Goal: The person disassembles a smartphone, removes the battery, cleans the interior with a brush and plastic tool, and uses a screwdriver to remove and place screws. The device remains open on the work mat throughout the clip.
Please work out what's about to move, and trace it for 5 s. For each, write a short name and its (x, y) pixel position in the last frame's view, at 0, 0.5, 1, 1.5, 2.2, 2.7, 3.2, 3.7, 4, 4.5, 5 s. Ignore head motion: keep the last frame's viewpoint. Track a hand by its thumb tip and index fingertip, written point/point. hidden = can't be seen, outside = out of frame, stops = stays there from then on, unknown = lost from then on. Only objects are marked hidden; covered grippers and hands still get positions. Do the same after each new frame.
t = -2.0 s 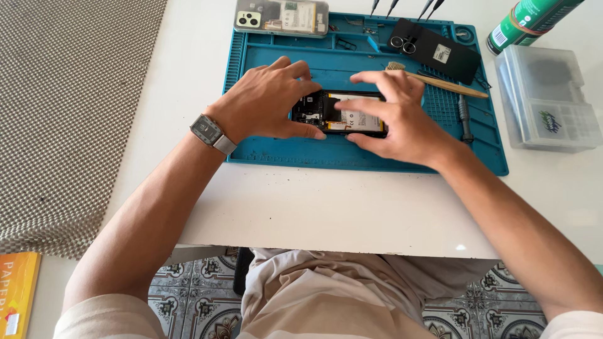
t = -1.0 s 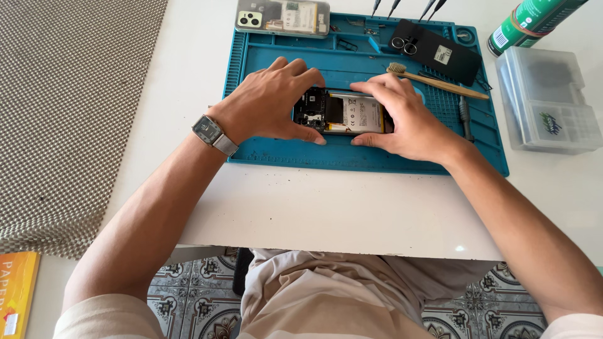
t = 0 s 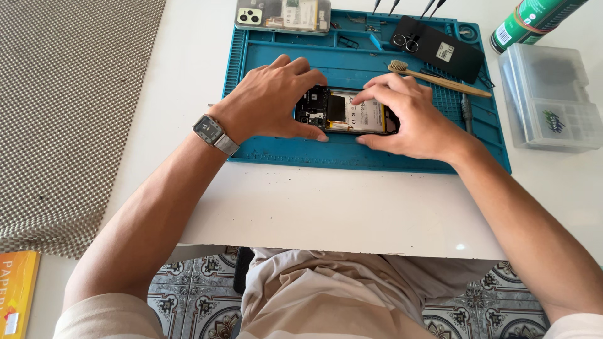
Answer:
opened black smartphone: (346, 111) (346, 110) (345, 109) (345, 109) (345, 112) (345, 109) (347, 107) (348, 105) (349, 107) (349, 108) (366, 94)
left hand: (322, 145)/(319, 84) (322, 144)/(322, 81) (322, 144)/(324, 80) (322, 144)/(323, 81) (323, 146)/(323, 85) (325, 142)/(317, 86) (324, 142)/(315, 85) (318, 137)/(319, 82) (317, 143)/(319, 82) (318, 134)/(317, 84) (330, 74)/(346, 59)
right hand: (364, 145)/(357, 106) (372, 136)/(372, 129) (366, 134)/(367, 128) (354, 138)/(355, 132) (363, 130)/(366, 121) (364, 137)/(362, 109) (364, 138)/(357, 98) (361, 135)/(361, 81) (364, 140)/(363, 82) (362, 148)/(363, 87) (394, 130)/(375, 86)

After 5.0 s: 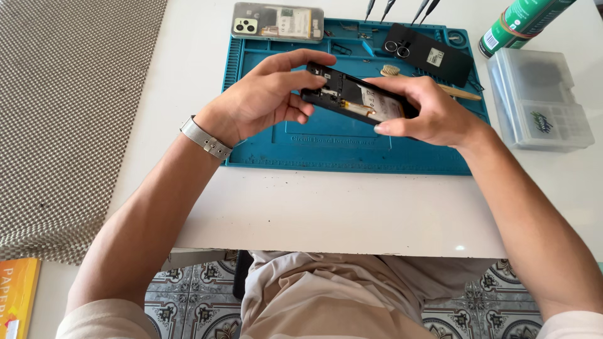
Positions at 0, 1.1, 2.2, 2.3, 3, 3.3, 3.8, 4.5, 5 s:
opened black smartphone: (354, 97) (343, 64) (340, 95) (339, 97) (337, 97) (338, 99) (338, 111) (338, 112) (337, 106)
left hand: (318, 78)/(334, 63) (294, 51)/(307, 37) (295, 78)/(296, 71) (300, 83)/(302, 70) (301, 79)/(301, 72) (313, 89)/(310, 79) (322, 120)/(318, 109) (316, 122)/(310, 103) (311, 109)/(298, 105)
right hand: (383, 131)/(364, 88) (393, 72)/(383, 77) (378, 99)/(383, 100) (379, 103)/(382, 101) (382, 93)/(382, 92) (379, 96)/(378, 92) (359, 120)/(360, 108) (359, 118)/(361, 107) (363, 112)/(364, 100)

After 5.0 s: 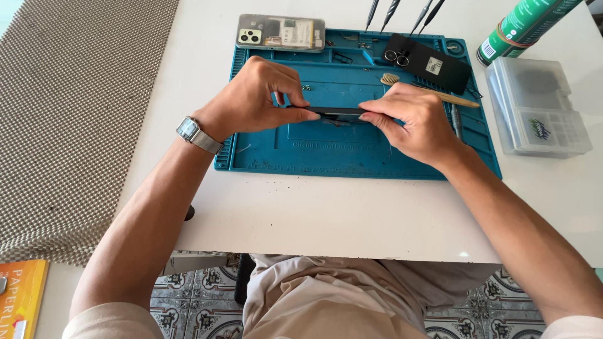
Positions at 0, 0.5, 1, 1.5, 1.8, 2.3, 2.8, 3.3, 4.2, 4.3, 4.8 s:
opened black smartphone: (336, 113) (342, 109) (342, 105) (342, 104) (344, 104) (346, 96) (345, 99) (349, 117) (364, 120) stops
left hand: (311, 116)/(299, 112) (317, 113)/(312, 100) (319, 102)/(317, 85) (309, 138)/(319, 77) (319, 118)/(319, 101) (319, 102)/(314, 94) (316, 100)/(313, 88) (338, 120)/(336, 106) (352, 128)/(358, 111) (353, 125)/(357, 111) (348, 121)/(357, 109)
right hand: (361, 118)/(362, 107) (377, 113)/(377, 106) (377, 100)/(376, 91) (359, 134)/(371, 74) (371, 120)/(376, 107) (372, 108)/(378, 91) (372, 112)/(377, 100) (360, 126)/(367, 114) (366, 125)/(376, 121) (366, 125)/(377, 120) (364, 126)/(378, 111)

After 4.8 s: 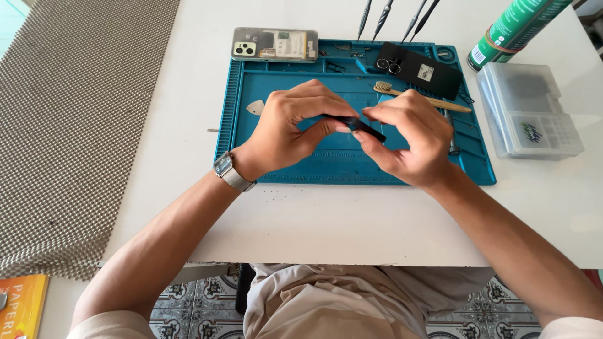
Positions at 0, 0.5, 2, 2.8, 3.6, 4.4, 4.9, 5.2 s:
opened black smartphone: (356, 125) (348, 116) (341, 114) (352, 112) (350, 114) (352, 111) (350, 79) (353, 78)
left hand: (341, 127)/(349, 115) (337, 120)/(343, 108) (323, 121)/(325, 106) (333, 118)/(337, 100) (334, 118)/(337, 99) (326, 111)/(337, 103) (312, 77)/(315, 74) (318, 79)/(325, 83)
right hand: (357, 131)/(370, 116) (358, 135)/(363, 122) (360, 121)/(362, 108) (367, 117)/(370, 108) (362, 121)/(366, 109) (360, 123)/(369, 108) (373, 105)/(373, 102) (344, 134)/(348, 127)

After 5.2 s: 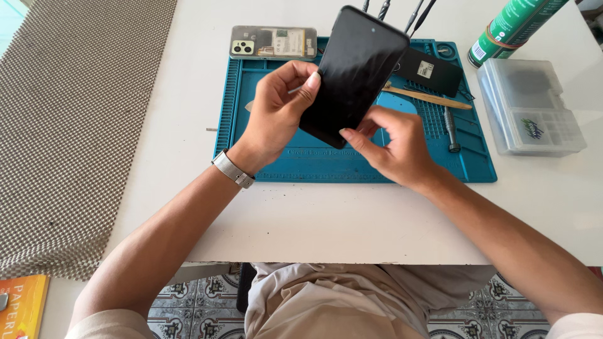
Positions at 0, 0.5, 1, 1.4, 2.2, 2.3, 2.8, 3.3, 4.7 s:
opened black smartphone: (352, 77) (358, 80) (344, 87) (345, 97) (342, 98) (342, 98) (337, 99) (334, 104) (337, 135)
left hand: (317, 78)/(324, 82) (324, 81)/(331, 89) (348, 118)/(333, 64) (348, 121)/(334, 67) (352, 131)/(333, 70) (350, 135)/(333, 71) (348, 137)/(334, 69) (329, 149)/(336, 71) (313, 147)/(306, 103)
right hand: (343, 133)/(347, 127) (359, 121)/(359, 126) (359, 122)/(368, 127) (357, 127)/(363, 103) (354, 130)/(354, 111) (352, 132)/(353, 112) (351, 136)/(358, 107) (341, 149)/(367, 82) (368, 128)/(370, 102)

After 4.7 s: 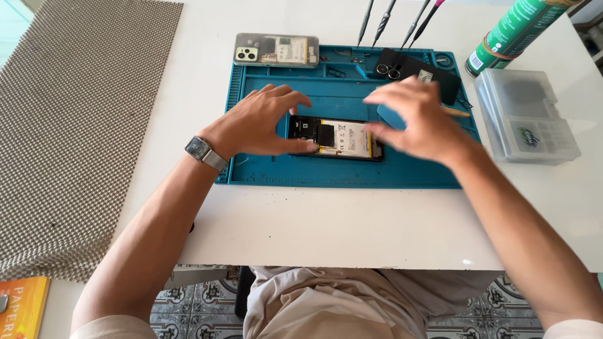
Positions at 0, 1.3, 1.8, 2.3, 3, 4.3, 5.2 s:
bamboo toothbrush: (453, 112) (372, 130) (361, 122) (374, 117) (400, 109) (426, 92) (426, 92)
blue plastic pry tool: (390, 116) (390, 116) (390, 116) (390, 116) (390, 116) (413, 104) (357, 125)
left hand: (313, 151)/(305, 107) (307, 166)/(303, 115) (306, 166)/(302, 116) (307, 167)/(302, 118) (312, 166)/(320, 103) (331, 157)/(308, 144) (319, 155)/(302, 145)
right hand: (367, 131)/(369, 106) (374, 130)/(391, 130) (361, 122)/(381, 129) (375, 119)/(395, 129) (389, 106)/(420, 113) (401, 129)/(400, 105) (349, 124)/(362, 127)

